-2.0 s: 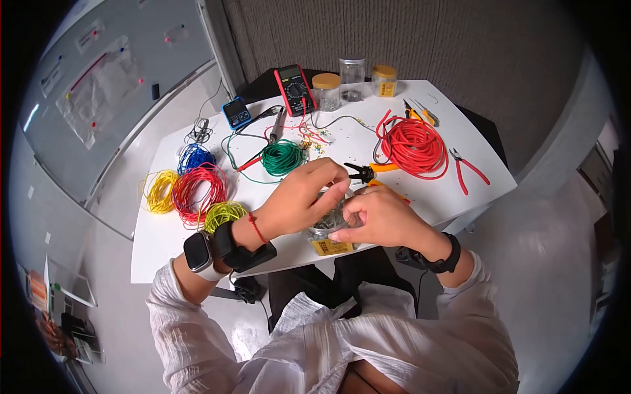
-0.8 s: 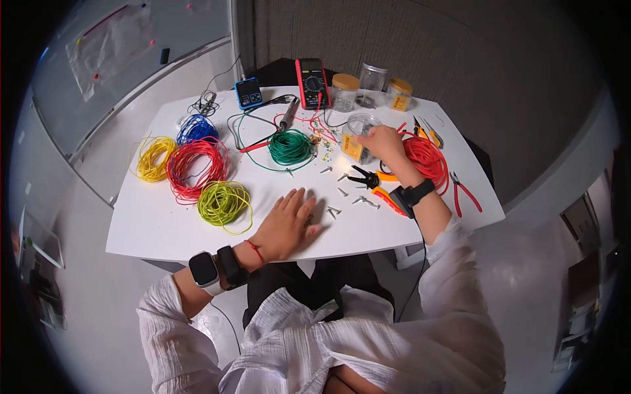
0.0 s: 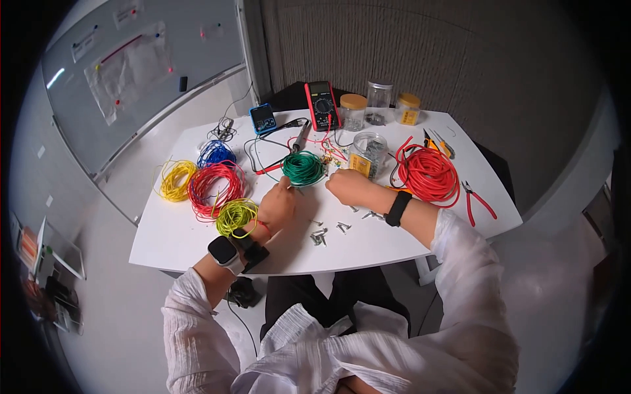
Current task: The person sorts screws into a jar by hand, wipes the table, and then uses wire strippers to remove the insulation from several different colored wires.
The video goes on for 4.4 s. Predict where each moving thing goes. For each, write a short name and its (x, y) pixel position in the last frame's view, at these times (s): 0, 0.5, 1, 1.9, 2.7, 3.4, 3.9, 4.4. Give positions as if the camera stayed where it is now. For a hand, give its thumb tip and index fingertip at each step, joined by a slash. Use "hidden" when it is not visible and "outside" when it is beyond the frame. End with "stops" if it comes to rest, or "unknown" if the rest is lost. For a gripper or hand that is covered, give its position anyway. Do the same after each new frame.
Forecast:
left hand: (290, 204)/(292, 192) (292, 207)/(293, 207) (288, 230)/(298, 216) (264, 248)/(270, 234) (301, 255)/(313, 254) (288, 223)/(288, 231) unknown
right hand: (342, 192)/(337, 189) (371, 205)/(362, 200) (354, 205)/(350, 202) (349, 214)/(345, 208) (341, 230)/(341, 221) (268, 276)/(262, 282) unknown

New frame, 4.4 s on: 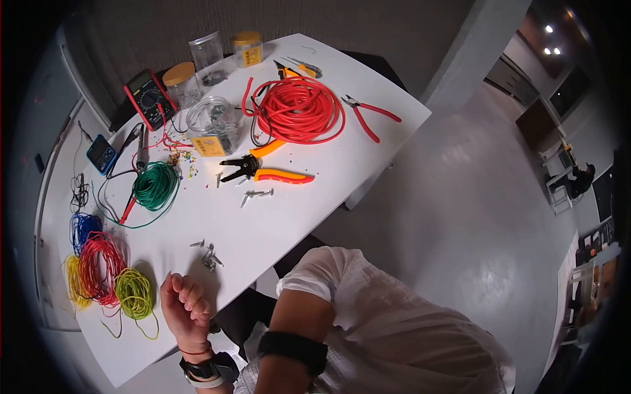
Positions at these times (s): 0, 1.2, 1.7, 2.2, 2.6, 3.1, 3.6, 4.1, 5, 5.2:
small cluster of silver screws: (210, 258) (210, 258) (210, 258) (210, 258) (210, 258) (210, 258) (210, 258) (210, 258) (192, 115) (199, 93)
handful of silver screws: hidden (189, 308) (200, 287) (202, 272) (175, 290) (182, 295) (189, 291) (172, 304) (151, 178) (175, 123)

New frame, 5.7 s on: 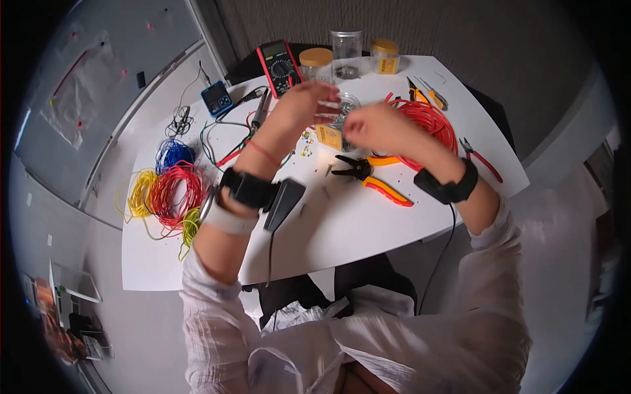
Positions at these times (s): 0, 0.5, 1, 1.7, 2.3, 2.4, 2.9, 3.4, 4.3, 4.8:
clear square screw jar with yellow label: (336, 123) (336, 123) (336, 123) (336, 123) (336, 123) (336, 123) (335, 127) (348, 50) (384, 74) (384, 76)
left hand: (326, 95)/(335, 97) (315, 212)/(302, 206) (316, 184)/(307, 182) (313, 158)/(303, 157) (305, 130)/(306, 132) (304, 84)/(310, 93) (351, 101)/(353, 96) (324, 83)/(331, 66) (287, 267)/(290, 258) (280, 258)/(281, 250)
right hand: (351, 133)/(348, 130) (368, 179)/(367, 173) (372, 177)/(369, 172) (344, 168)/(337, 164) (348, 112)/(350, 104) (351, 126)/(353, 120) (349, 134)/(347, 123) (358, 66)/(371, 59) (388, 75)/(392, 75) (388, 78)/(389, 76)

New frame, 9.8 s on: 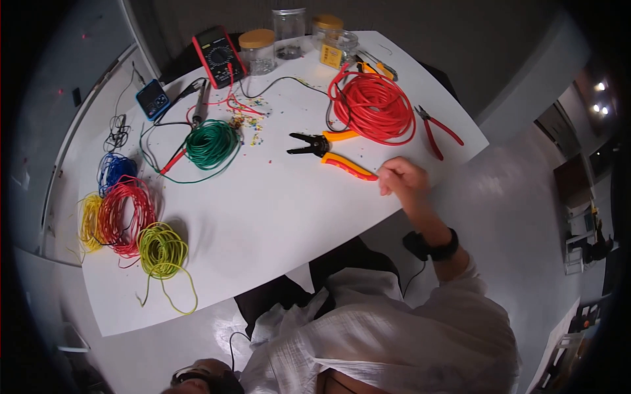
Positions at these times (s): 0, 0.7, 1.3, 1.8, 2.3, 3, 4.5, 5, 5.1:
clear round plastic jar: (258, 55) (260, 57) (268, 58) (267, 53) (255, 181) (247, 238) (243, 270) (265, 211) (253, 207)
round tan jar lid: (256, 38) (256, 38) (259, 38) (257, 31) (244, 146) (296, 165) (249, 162) stops
large bunch of gray screws: (260, 66) (261, 66) (268, 66) (268, 62) (249, 200) (248, 249) (251, 260) (279, 205) (259, 209)
left hand: outside (230, 283)/(227, 282) (239, 283)/(228, 287) (243, 287)/(232, 288) (247, 264)/(187, 235) (271, 285)/(205, 228) (287, 303)/(200, 287) (203, 230)/(226, 212) (210, 217)/(231, 202)
right hand: (381, 174)/(377, 175) (257, 59)/(261, 47) (238, 50)/(257, 33) (238, 45)/(260, 22) (230, 194)/(213, 129) (296, 208)/(266, 127) (304, 174)/(283, 174) (272, 195)/(260, 172) (250, 199)/(243, 163)

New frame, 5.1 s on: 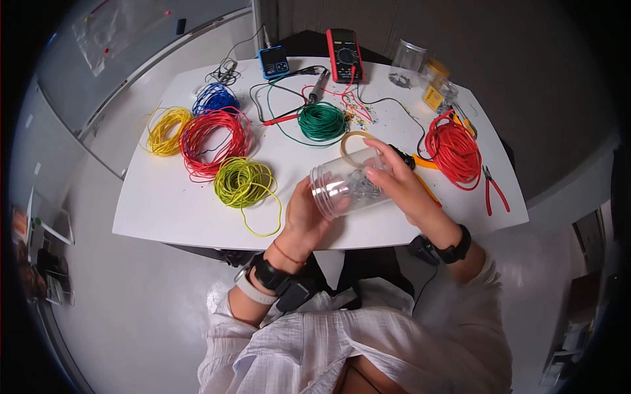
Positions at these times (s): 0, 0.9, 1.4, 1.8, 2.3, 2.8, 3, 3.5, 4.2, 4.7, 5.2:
clear round plastic jar: (351, 183) (358, 166) (387, 158) (403, 187) (415, 182) (398, 183) (397, 177) stops
large bunch of gray screws: (362, 184) (317, 181) (311, 183) stops
left hand: (310, 175)/(331, 172) (311, 177)/(320, 165) (297, 202)/(310, 183) (263, 230)/(272, 216) (284, 219)/(289, 205) (282, 215)/(287, 206) (283, 215)/(289, 205) (273, 219)/(282, 210) (293, 217)/(287, 230) (293, 205)/(291, 200) (281, 209)/(301, 208)
right hand: (368, 170)/(364, 145) (357, 170)/(366, 127) (393, 158)/(397, 127) (434, 205)/(426, 184) (440, 200)/(414, 176) (382, 218)/(413, 172) (396, 216)/(436, 185) (313, 227)/(311, 219) (337, 203)/(327, 194) (318, 203)/(318, 201) (320, 198)/(320, 194)

